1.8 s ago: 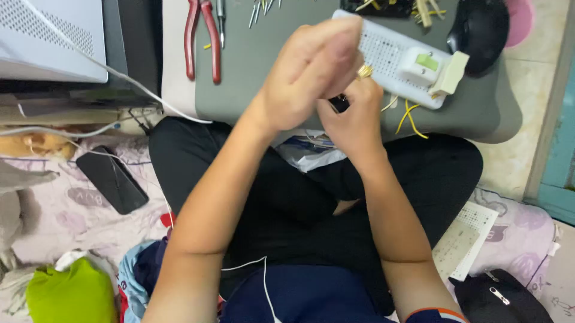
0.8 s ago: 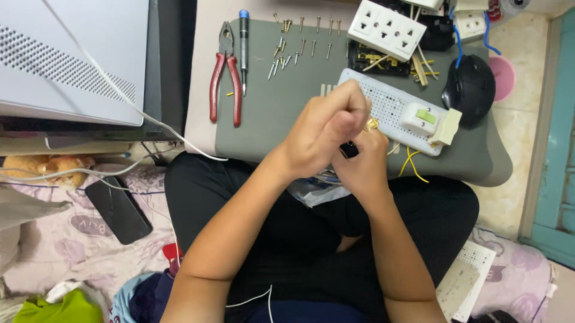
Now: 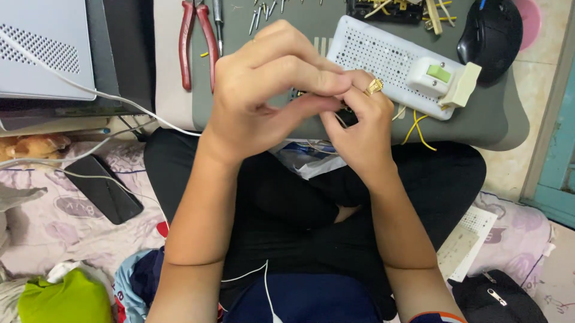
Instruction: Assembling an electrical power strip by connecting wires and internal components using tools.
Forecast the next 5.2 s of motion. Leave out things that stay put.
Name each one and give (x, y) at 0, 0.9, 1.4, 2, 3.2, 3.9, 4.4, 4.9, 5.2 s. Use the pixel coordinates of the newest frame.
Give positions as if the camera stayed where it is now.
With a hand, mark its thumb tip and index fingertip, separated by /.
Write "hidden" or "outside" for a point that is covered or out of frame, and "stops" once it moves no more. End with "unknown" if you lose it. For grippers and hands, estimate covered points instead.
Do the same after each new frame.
black socket block with brass contacts: (334, 108) (324, 108) (326, 102) (319, 98) (440, 82) (448, 79) (400, 103) (370, 123) (415, 101)
cream wire with red tip: hidden hidden hidden hidden (368, 141) (340, 156) (313, 17) (263, 8) outside
left hand: (345, 94)/(344, 82) (327, 79)/(334, 76) (321, 77)/(331, 72) (252, 9)/outside (380, 118)/(391, 95) (330, 160)/(333, 161) (302, 97)/(322, 83) (285, 84)/(289, 3) (369, 147)/(375, 114)
right hand: (329, 100)/(330, 98) (330, 103)/(335, 112) (333, 105)/(336, 115) (316, 116)/(312, 80) (445, 90)/(453, 22) (502, 70)/(477, 20) (445, 82)/(407, 32) (398, 110)/(363, 59) (471, 87)/(444, 34)

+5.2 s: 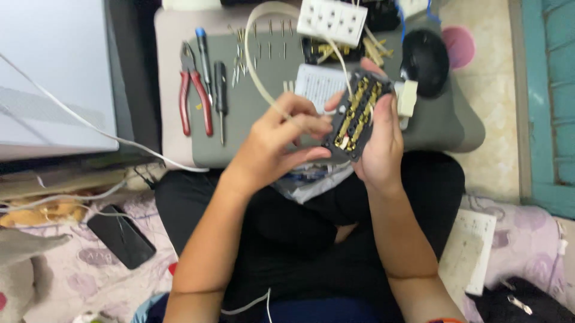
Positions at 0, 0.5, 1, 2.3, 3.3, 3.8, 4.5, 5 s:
black socket block with brass contacts: (357, 115) (357, 116) (337, 124) (352, 122) (352, 124) (349, 134) (356, 134) (360, 134)
cream wire with red tip: (250, 27) (212, 32) (206, 52) (243, 131) (267, 108) (314, 107) (306, 118) (319, 88)
left hand: (327, 153)/(325, 128) (274, 120)/(291, 118) (279, 131)/(299, 123) (323, 142)/(305, 133) (306, 131)/(296, 124) (330, 142)/(317, 143) (320, 150)/(313, 150) (333, 146)/(335, 128)
right hand: (388, 98)/(366, 66) (384, 99)/(362, 65) (357, 108)/(336, 77) (350, 115)/(359, 83) (348, 118)/(363, 85) (361, 117)/(359, 86) (357, 120)/(372, 81) (377, 118)/(382, 85)

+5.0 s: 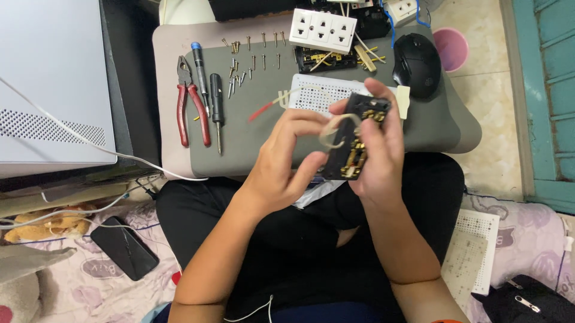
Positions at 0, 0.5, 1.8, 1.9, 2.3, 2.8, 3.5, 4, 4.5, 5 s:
black socket block with brass contacts: (354, 137) (366, 144) (405, 145) (395, 139) (389, 133) (376, 147) (363, 114) (349, 108) (345, 115) (374, 102)
red-handled pliers: (190, 99) (190, 99) (190, 99) (190, 99) (190, 99) (190, 99) (190, 99) (190, 99) (190, 99) (185, 86)
cream wire with red tip: (310, 94) (283, 148) (311, 181) (310, 186) (312, 184) (324, 171) (317, 154) (287, 123) (285, 131) (280, 138)
left hand: (326, 150)/(327, 133) (328, 143)/(332, 121) (289, 188)/(295, 197) (301, 190)/(301, 208) (310, 197)/(318, 201) (320, 176)/(318, 192) (324, 162)/(334, 139) (288, 123)/(292, 135) (282, 121)/(275, 120) (201, 117)/(180, 96)
right hand: (369, 121)/(374, 88) (387, 119)/(373, 83) (413, 144)/(408, 74) (399, 134)/(405, 71) (368, 137)/(406, 75) (345, 155)/(387, 98) (389, 101)/(393, 64) (350, 100)/(379, 69) (320, 110)/(318, 96) (311, 113)/(313, 114)

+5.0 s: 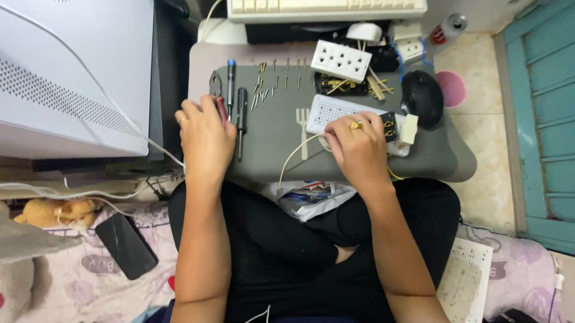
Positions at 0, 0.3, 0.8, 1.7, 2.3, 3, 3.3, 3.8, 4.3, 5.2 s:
black socket block with brass contacts: (385, 127) (393, 131) (374, 137) (374, 166) (348, 179) (348, 179) (345, 179) (346, 179) (390, 160) (388, 174)
red-handled pliers: (217, 97) (213, 96) (238, 100) (294, 144) (328, 140) (327, 145) (321, 146) (314, 152) (310, 185) (300, 194)
cream wire with red tip: (296, 151) (295, 142) (296, 124) (344, 81) (288, 113) (284, 121) (279, 120) (279, 125) (266, 222) (315, 197)
left hand: (226, 126)/(211, 106) (202, 116)/(192, 96) (236, 104)/(220, 123) (306, 162)/(282, 168) (319, 145)/(314, 143) (318, 145)/(305, 147) (309, 145)/(307, 120) (308, 149)/(302, 143) (300, 204)/(296, 206) (300, 211)/(299, 215)
right hand: (327, 132)/(329, 133) (338, 127)/(340, 129) (362, 116)/(357, 119) (392, 120)/(387, 116) (354, 145)/(357, 144) (347, 150)/(345, 148) (343, 146)/(343, 150) (337, 147)/(334, 154) (389, 127)/(385, 123) (394, 125)/(387, 116)

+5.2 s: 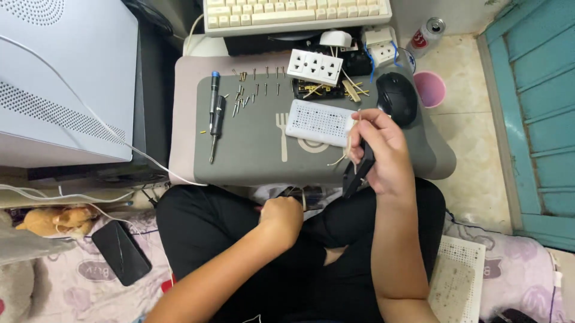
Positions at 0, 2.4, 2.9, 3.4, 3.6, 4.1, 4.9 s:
black socket block with brass contacts: (358, 170) (315, 206) (313, 204) (318, 198) (316, 200) (331, 193) (338, 191)
red-handled pliers: (286, 196) hidden (188, 92) (194, 84) stops
cream wire with red tip: (303, 199) (276, 194) (276, 194) (276, 194) (276, 194) (276, 194) hidden
left hand: (289, 213)/(288, 218) (201, 97)/(193, 93) (221, 107)/(222, 96) unknown
right hand: (360, 123)/(354, 115) (290, 187)/(272, 173) (289, 184)/(272, 171) (296, 176)/(279, 164) (294, 177)/(276, 164) (310, 165)/(295, 152) (326, 152)/(319, 141)

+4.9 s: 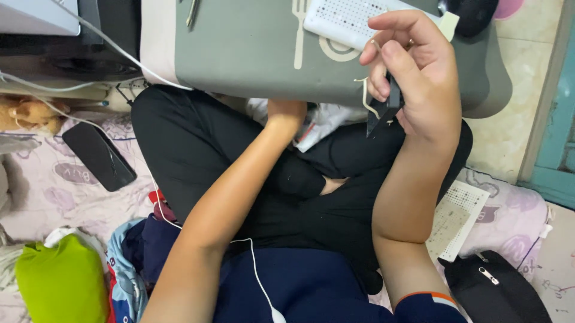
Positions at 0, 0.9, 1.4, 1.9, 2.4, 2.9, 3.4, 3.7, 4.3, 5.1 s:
black socket block with brass contacts: (385, 106) (375, 108) (381, 114) (386, 56) outside (313, 12) outside outside outside (313, 14)
white perforated base with switch: (364, 20) (364, 20) (364, 20) (364, 20) (364, 20) (364, 20) (364, 20) (382, 8) (353, 52) (350, 42)
white plastic bag: (314, 123) (302, 116) (302, 110) (332, 128) (307, 83) stops
left hand: (307, 116)/(305, 101) (314, 126)/(312, 129) (309, 125)/(307, 129) (342, 150)/(318, 129) outside outside outside outside outside (300, 54)/outside
right hand: (384, 42)/(373, 24) (368, 44)/(357, 23) (380, 50)/(372, 30) outside outside (325, 46)/(320, 6) (298, 32)/outside (365, 30)/outside (348, 82)/(347, 10) (337, 64)/outside

